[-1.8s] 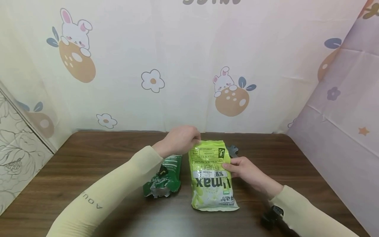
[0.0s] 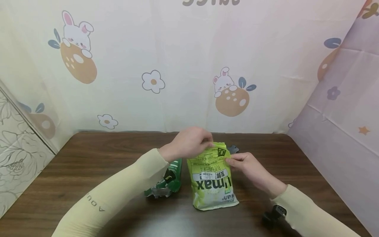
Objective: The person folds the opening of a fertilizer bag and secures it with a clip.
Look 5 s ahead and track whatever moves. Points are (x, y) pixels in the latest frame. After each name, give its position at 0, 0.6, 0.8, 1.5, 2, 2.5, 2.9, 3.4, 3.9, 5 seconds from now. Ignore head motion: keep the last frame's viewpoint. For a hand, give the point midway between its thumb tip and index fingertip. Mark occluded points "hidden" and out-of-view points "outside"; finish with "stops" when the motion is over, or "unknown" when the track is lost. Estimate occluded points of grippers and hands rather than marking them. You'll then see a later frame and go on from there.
yellow-green Umax fertilizer bag: (211, 176) (211, 175) (211, 176) (211, 170) stops
left hand: (219, 148) (222, 149) (223, 150) (227, 148) (228, 148) (228, 149) (228, 150) (223, 150) (223, 153) (226, 151)
right hand: (229, 162) (232, 162) (230, 162) (229, 158) (231, 156) (230, 159) (228, 159) (233, 158) (233, 157) (226, 153)

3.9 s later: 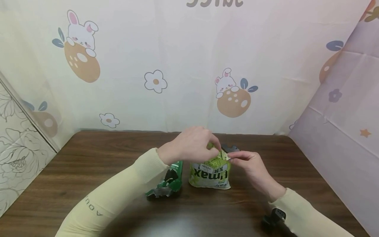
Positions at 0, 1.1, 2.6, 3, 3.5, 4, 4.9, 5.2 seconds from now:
right hand: (234, 158) (227, 153) (235, 158) (239, 152) (244, 148) stops

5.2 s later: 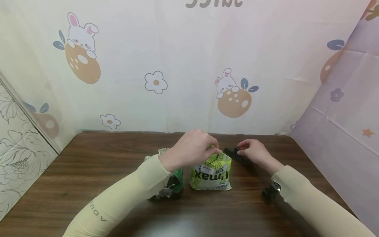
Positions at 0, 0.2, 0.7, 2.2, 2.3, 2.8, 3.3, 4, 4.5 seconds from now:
black bag clip: (235, 155) (236, 155) (237, 148) (223, 152) (222, 152) (222, 151) (222, 151) (220, 153) (219, 155)
left hand: (226, 153) (225, 154) (222, 153) (223, 149) (223, 149) (222, 150) (221, 148) (218, 149) (217, 150)
right hand: (244, 150) (244, 150) (246, 146) (233, 150) (232, 149) (231, 149) (232, 157) (230, 159) (230, 163)

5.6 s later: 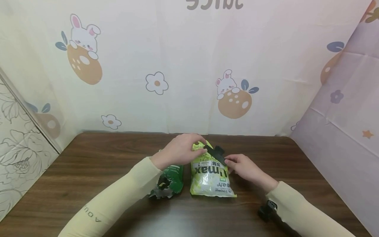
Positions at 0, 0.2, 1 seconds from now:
left hand: (212, 148) (210, 148) (204, 150)

